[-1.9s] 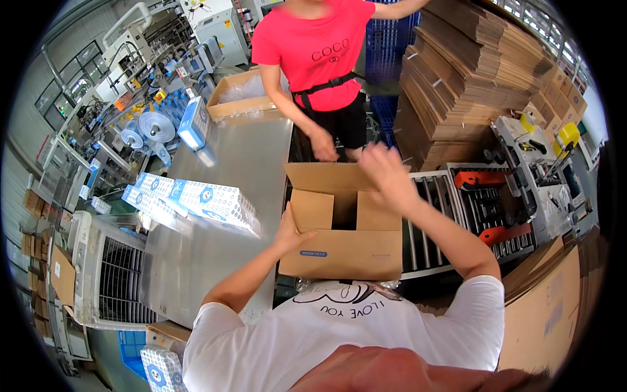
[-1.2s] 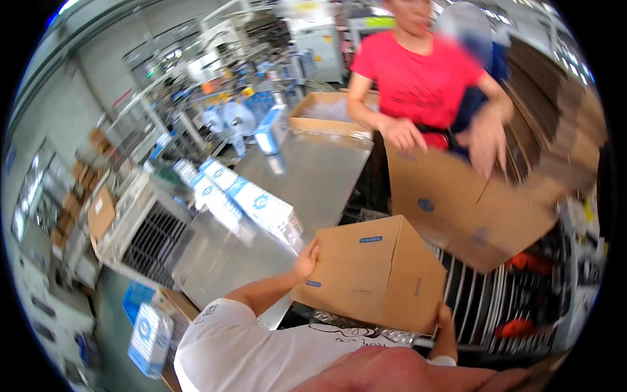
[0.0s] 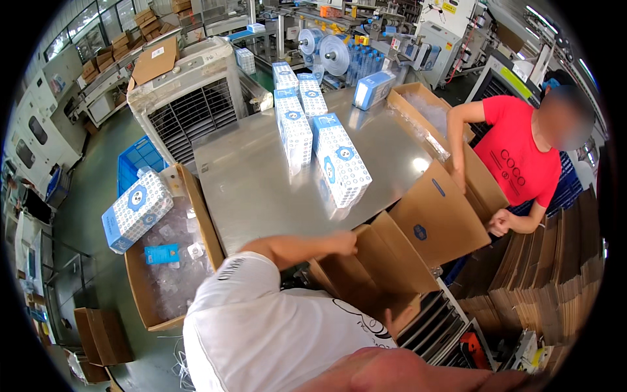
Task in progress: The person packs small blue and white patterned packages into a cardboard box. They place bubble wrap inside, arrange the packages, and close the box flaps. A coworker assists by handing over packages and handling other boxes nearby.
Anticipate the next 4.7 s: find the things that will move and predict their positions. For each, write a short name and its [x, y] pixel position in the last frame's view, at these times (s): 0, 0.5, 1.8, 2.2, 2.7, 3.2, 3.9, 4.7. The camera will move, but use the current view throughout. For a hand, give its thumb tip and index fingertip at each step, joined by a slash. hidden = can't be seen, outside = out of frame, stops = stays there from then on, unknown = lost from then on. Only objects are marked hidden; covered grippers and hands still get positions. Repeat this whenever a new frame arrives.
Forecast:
brown cardboard box: [374, 274] [366, 285] stops
blue and white patterned package: [340, 159] [340, 159] [347, 276] hidden hidden hidden hidden hidden
blue and white patterned package: [294, 129] [296, 139] [338, 267] [338, 267] [338, 267] [338, 267] hidden hidden
blue and white patterned package: [285, 77] [285, 77] [285, 77] [273, 96] [246, 150] [284, 180] [356, 300] [344, 300]
blue and white patterned package: [312, 96] [312, 96] [312, 96] [312, 96] [303, 118] [330, 160] [381, 274] [383, 276]
left hand: [358, 252]/[347, 251] [328, 189]/[325, 170] [349, 218]/[355, 212] [285, 128]/[271, 107] [287, 204]/[302, 175] [313, 223]/[329, 193] [336, 315]/[355, 301] [368, 299]/[367, 292]
right hand: [387, 313]/[414, 307] [364, 175]/[375, 161] [348, 297]/[352, 287] [314, 146]/[317, 138] [319, 143]/[323, 121] [348, 179]/[352, 139] [373, 284]/[378, 261] [388, 297]/[390, 271]

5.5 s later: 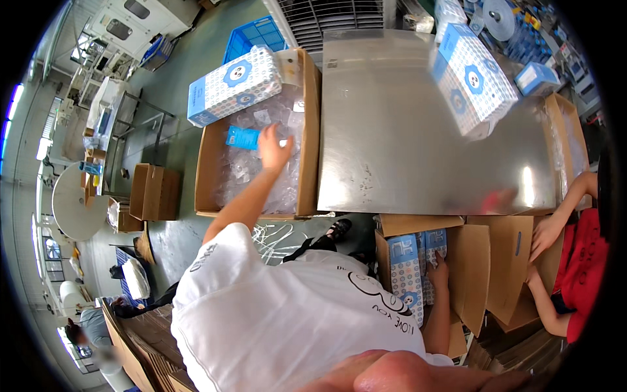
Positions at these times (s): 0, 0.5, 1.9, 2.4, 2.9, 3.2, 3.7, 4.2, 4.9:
blue and white patterned package: [435, 255] [431, 270] [441, 256] [441, 256] [441, 256] [441, 256] [441, 256] hidden hidden
blue and white patterned package: [450, 15] [450, 15] [450, 15] [479, 59] [427, 76] [402, 98] [382, 28] [493, 303] [435, 290]
blue and white patterned package: hidden hidden hidden outside outside [444, 1] [471, 101] hidden [462, 280]
left hand: [299, 143]/[286, 135] [278, 178]/[276, 175] [343, 111]/[345, 114] [288, 137]/[283, 135] [385, 120]/[398, 86] [389, 137]/[414, 114] [371, 48]/[385, 50] [443, 264]/[478, 248] [439, 255]/[462, 250]
right hand: [428, 264]/[437, 247] [425, 243]/[433, 229] [454, 267]/[458, 262] [477, 92]/[493, 84] [444, 141]/[459, 104] [465, 74]/[478, 52] [468, 141]/[497, 114] unknown

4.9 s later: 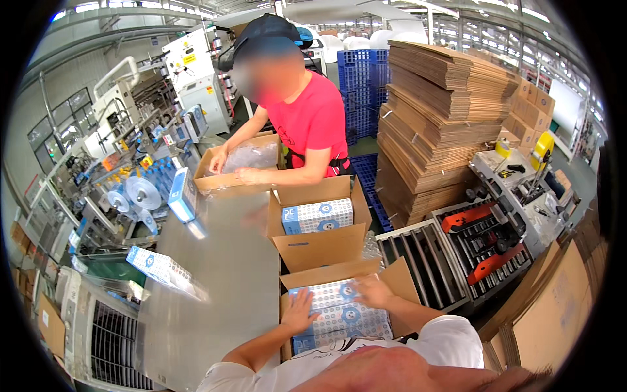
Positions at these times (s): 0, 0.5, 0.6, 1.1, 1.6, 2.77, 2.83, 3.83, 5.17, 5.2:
brown cardboard box: [345, 306] [368, 299] [378, 294] [389, 284] [389, 287] [484, 220] [484, 220] hidden hidden hidden
brown cardboard box: hidden hidden hidden hidden hidden hidden hidden [442, 278] [363, 291] [362, 291]
blue and white patterned package: [341, 319] [376, 298] [376, 298] [376, 298] hidden hidden hidden hidden hidden hidden
blue and white patterned package: [331, 295] [371, 275] [371, 275] [371, 275] hidden hidden hidden hidden hidden hidden
left hand: [320, 314]/[313, 294] [299, 296]/[290, 298] [308, 291]/[303, 290] [343, 296]/[341, 288] [345, 293]/[332, 281] [417, 294]/[414, 297] [392, 312]/[389, 318] [388, 264]/[385, 251] [352, 301]/[347, 302] [346, 295]/[343, 298]
right hand: [360, 297]/[355, 281] [427, 279]/[431, 278] [426, 279]/[430, 274] [394, 296]/[389, 267] [411, 275]/[417, 260] [471, 271]/[468, 263] [484, 283]/[484, 266] [478, 243]/[480, 194] [385, 319]/[384, 298] [384, 323]/[379, 307]

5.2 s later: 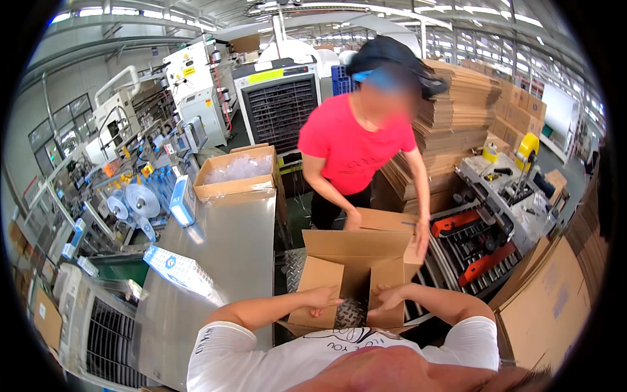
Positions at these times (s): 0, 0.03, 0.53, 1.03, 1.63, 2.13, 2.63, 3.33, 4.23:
brown cardboard box: [348, 286] [347, 285] [350, 287] [316, 287] [341, 280] [360, 290] [350, 308] [292, 300] [292, 300]
blue and white patterned package: [181, 272] [181, 272] [181, 272] [181, 272] [181, 272] [181, 272] [181, 272] [205, 269] [212, 349]
blue and white patterned package: [87, 266] [87, 266] [87, 266] [87, 266] [87, 266] [87, 266] [87, 266] [87, 266] [119, 292]
left hand: [339, 297]/[335, 300] [333, 292]/[330, 296] [318, 274]/[288, 257] [262, 271]/[256, 263] [273, 297]/[285, 300] [308, 300]/[296, 282] [323, 335]/[304, 336] [246, 297]/[224, 278] [222, 359]/[213, 335]
right hand: [371, 315]/[370, 297] [370, 317]/[366, 304] [368, 273]/[369, 243] [366, 309]/[356, 317] [378, 269]/[368, 252] [382, 285]/[381, 275] [395, 282]/[398, 275] [247, 253]/[247, 256] [214, 266]/[197, 247]

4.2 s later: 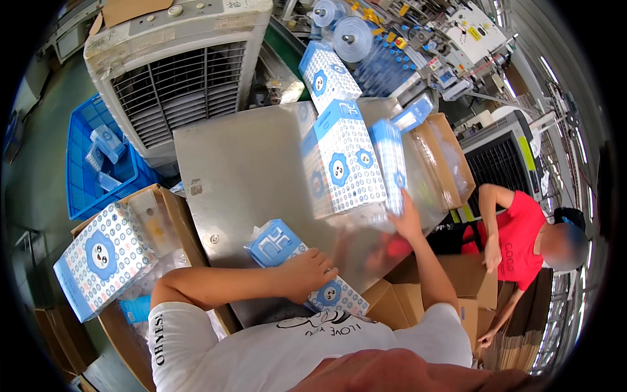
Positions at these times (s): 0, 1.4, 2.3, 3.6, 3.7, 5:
blue and white patterned package: [309, 269] [329, 313] hidden hidden hidden hidden
blue and white patterned package: [390, 167] [355, 325] hidden hidden hidden hidden
blue and white patterned package: [350, 157] [354, 181] [326, 222] [353, 344] stops
blue and white patterned package: [328, 76] [328, 76] [385, 231] [352, 311] [350, 309] [377, 327]
left hand: [306, 290]/[333, 270] [337, 230]/[385, 216] [323, 237]/[342, 211] [345, 329]/[349, 314] [344, 322]/[347, 306] [235, 252]/[223, 231]
right hand: [389, 210]/[405, 184] [340, 324]/[338, 309] [392, 243]/[410, 209] [348, 314]/[355, 298] [349, 314]/[355, 299] [331, 280]/[332, 282]

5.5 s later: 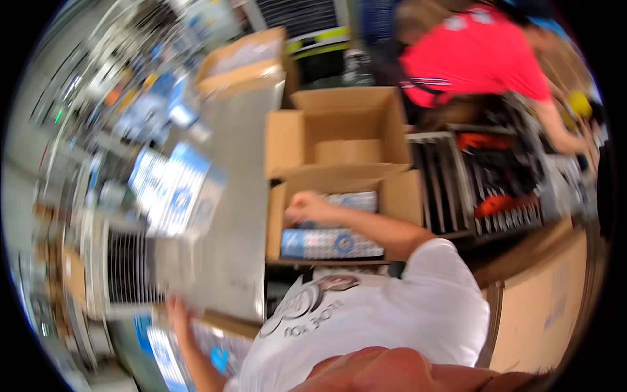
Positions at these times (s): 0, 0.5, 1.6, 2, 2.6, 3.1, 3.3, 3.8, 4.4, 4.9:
blue and white patterned package: [181, 191] [181, 191] [181, 191] [181, 191] [209, 187] [230, 203] [233, 201] [300, 139] [407, 99] [344, 192]
blue and white patterned package: [149, 181] [149, 181] [149, 181] [149, 181] [144, 198] [175, 253] [180, 253] [118, 236] [323, 215] [329, 224]
left hand: [180, 296]/[175, 289] [306, 195]/[310, 192] [270, 204]/[264, 194] [202, 343]/[197, 341] [175, 213]/[159, 210] [208, 265]/[195, 232] [209, 263]/[198, 235] [131, 248]/[135, 229] [331, 228]/[334, 195] [317, 222]/[314, 197]
right hand: [288, 212]/[291, 213] [340, 181]/[337, 179] [315, 197]/[311, 195] [266, 211]/[262, 207] [181, 206]/[179, 193] [215, 225]/[196, 197] [224, 219]/[200, 192] [275, 188]/[281, 127] [434, 149]/[466, 77] [342, 209]/[333, 190]

